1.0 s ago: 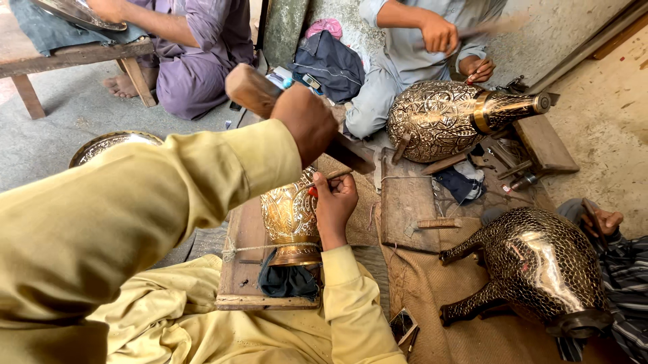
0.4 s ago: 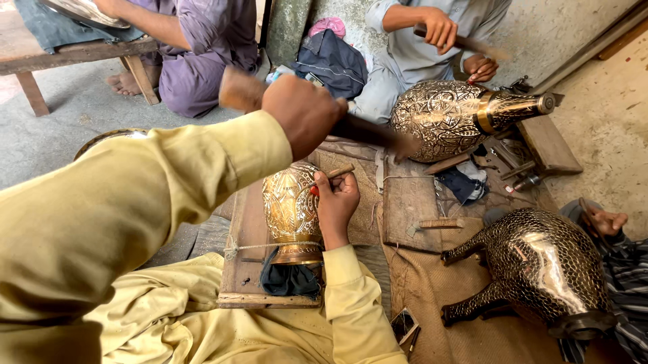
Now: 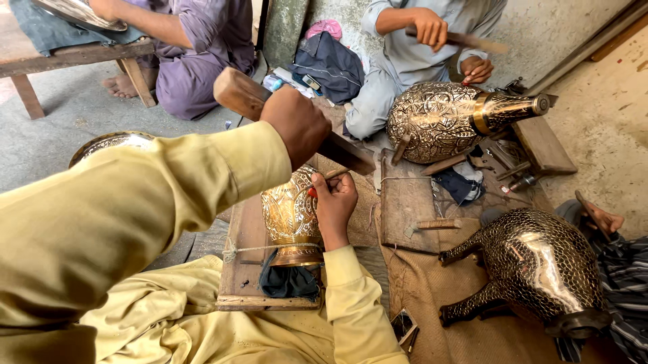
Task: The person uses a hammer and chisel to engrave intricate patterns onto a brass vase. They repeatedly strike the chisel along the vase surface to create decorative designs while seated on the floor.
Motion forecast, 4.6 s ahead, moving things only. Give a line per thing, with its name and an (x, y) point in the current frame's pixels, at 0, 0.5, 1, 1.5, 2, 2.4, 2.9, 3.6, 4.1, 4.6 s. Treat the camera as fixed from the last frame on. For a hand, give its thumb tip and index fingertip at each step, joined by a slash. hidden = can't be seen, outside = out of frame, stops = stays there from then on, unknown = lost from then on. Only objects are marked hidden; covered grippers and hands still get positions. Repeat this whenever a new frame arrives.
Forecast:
wooden mallet stick: (294, 121) (289, 126) (287, 128) (283, 130) (279, 131) (283, 119) (274, 123) (257, 138) (220, 197) (233, 188)
small engraving chisel: (332, 176) (327, 178) (326, 177) (327, 175) (326, 174) (325, 175) (322, 173) (322, 177) (371, 292) (360, 261)
left hand: (311, 129)/(305, 133) (312, 128)/(310, 126) (306, 131)/(306, 127) (302, 135)/(303, 129) (295, 127)/(297, 125) (284, 124)/(288, 118) (273, 128)/(277, 122) (267, 137)/(270, 133) (243, 204)/(232, 184) (252, 199)/(242, 190)
right hand: (316, 174)/(323, 179) (313, 173)/(321, 180) (312, 175)/(321, 179) (311, 175)/(320, 180) (310, 175)/(318, 177) (309, 176)/(317, 179) (306, 176)/(315, 179) (309, 177)/(315, 180) (361, 294)/(359, 291) (391, 311)/(385, 292)

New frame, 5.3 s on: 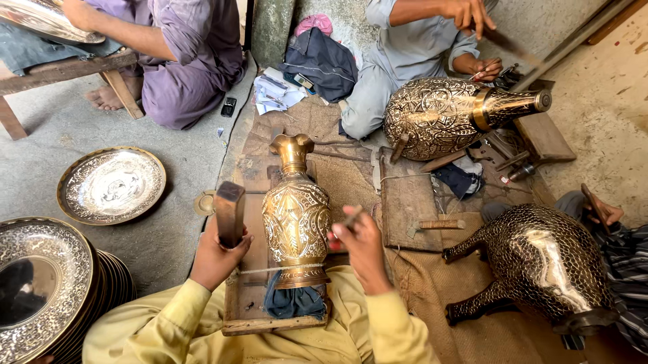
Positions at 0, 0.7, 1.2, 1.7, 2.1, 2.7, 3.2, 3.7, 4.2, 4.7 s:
wooden mallet stick: (230, 217) (259, 142) (240, 143) (240, 146) (262, 151) (232, 154) (237, 167) (248, 173) (246, 177) (226, 179)
small engraving chisel: (347, 221) (327, 195) (325, 195) (323, 194) (322, 193) (319, 194) (318, 194) (315, 196) (314, 196) (308, 196)
left hand: (251, 238)/(239, 221) (271, 152)/(296, 110) (282, 156)/(301, 137) (277, 156)/(298, 136) (275, 154)/(296, 125) (269, 161)/(290, 137) (264, 167)/(286, 137) (264, 173)/(285, 145) (252, 178)/(277, 144) (243, 179)/(267, 148)
right hand: (337, 229)/(344, 211) (311, 198)/(325, 192) (309, 200)/(321, 196) (308, 198)/(320, 195) (307, 199)/(318, 195) (304, 199)/(315, 194) (303, 201)/(314, 195) (302, 203)/(311, 198) stops

